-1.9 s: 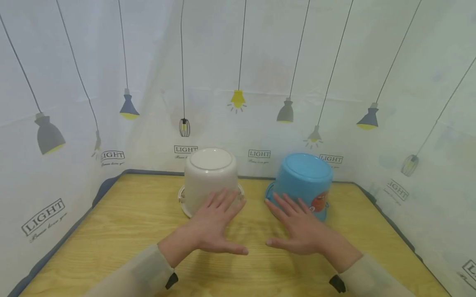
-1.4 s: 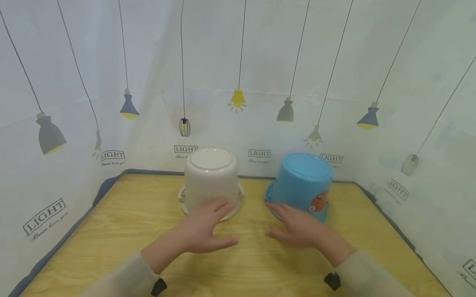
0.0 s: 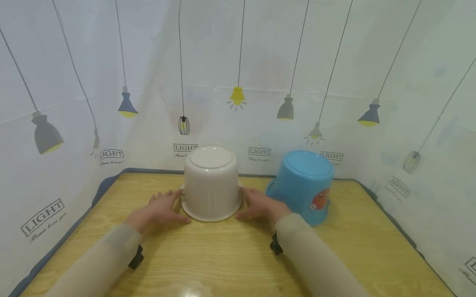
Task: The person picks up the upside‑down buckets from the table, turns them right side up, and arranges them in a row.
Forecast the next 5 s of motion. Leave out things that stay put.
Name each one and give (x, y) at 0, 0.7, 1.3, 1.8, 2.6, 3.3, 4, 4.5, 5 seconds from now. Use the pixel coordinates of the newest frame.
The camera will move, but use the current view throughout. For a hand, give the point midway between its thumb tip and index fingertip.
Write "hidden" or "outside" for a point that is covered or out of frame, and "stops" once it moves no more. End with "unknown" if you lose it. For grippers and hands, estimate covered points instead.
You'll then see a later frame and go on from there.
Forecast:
white plastic bucket: (211, 182) (211, 183) (209, 180) (207, 178) (207, 174) (208, 165) (209, 163) (209, 168) (211, 171)
left hand: (190, 202) (192, 200) (190, 199) (187, 197) (185, 194) (183, 186) (181, 179) (180, 175) (180, 171)
right hand: (237, 198) (234, 196) (235, 195) (234, 194) (235, 191) (239, 189) (243, 183) (245, 178) (247, 175)

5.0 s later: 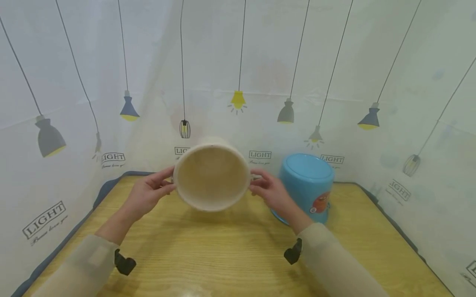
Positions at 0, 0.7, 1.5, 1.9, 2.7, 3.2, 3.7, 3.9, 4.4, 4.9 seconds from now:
left hand: (181, 174) (182, 174) (182, 168) (181, 164) (182, 155) (183, 155) (183, 158) (182, 158) (173, 160) (183, 161)
right hand: (248, 178) (249, 175) (250, 169) (249, 167) (248, 157) (247, 157) (245, 159) (244, 159) (248, 159) (250, 176)

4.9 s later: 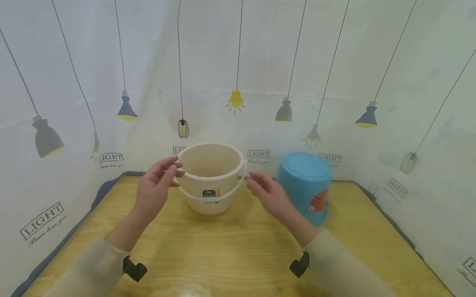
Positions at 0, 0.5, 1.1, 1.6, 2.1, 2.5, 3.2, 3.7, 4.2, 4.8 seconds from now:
left hand: (181, 161) (225, 186) (260, 209) (272, 212) (272, 203) (276, 201) (274, 202) (273, 203) (274, 196) (273, 194)
right hand: (248, 175) (256, 199) (287, 216) (319, 220) (327, 211) (321, 207) (315, 208) (314, 208) (317, 203) (317, 200)

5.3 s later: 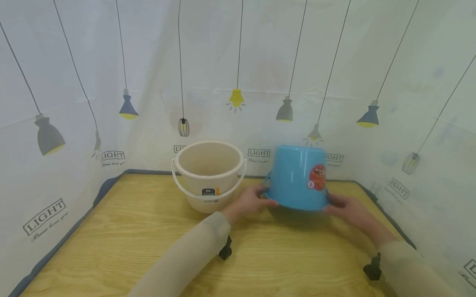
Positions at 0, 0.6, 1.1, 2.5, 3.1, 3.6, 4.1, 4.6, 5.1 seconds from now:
left hand: (273, 191) (270, 189) (268, 186) (269, 183) (267, 181) (270, 183) (272, 179) (270, 171) (267, 164)
right hand: (319, 197) (323, 196) (325, 193) (332, 185) (333, 183) (334, 181) (337, 182) (332, 176) (334, 168)

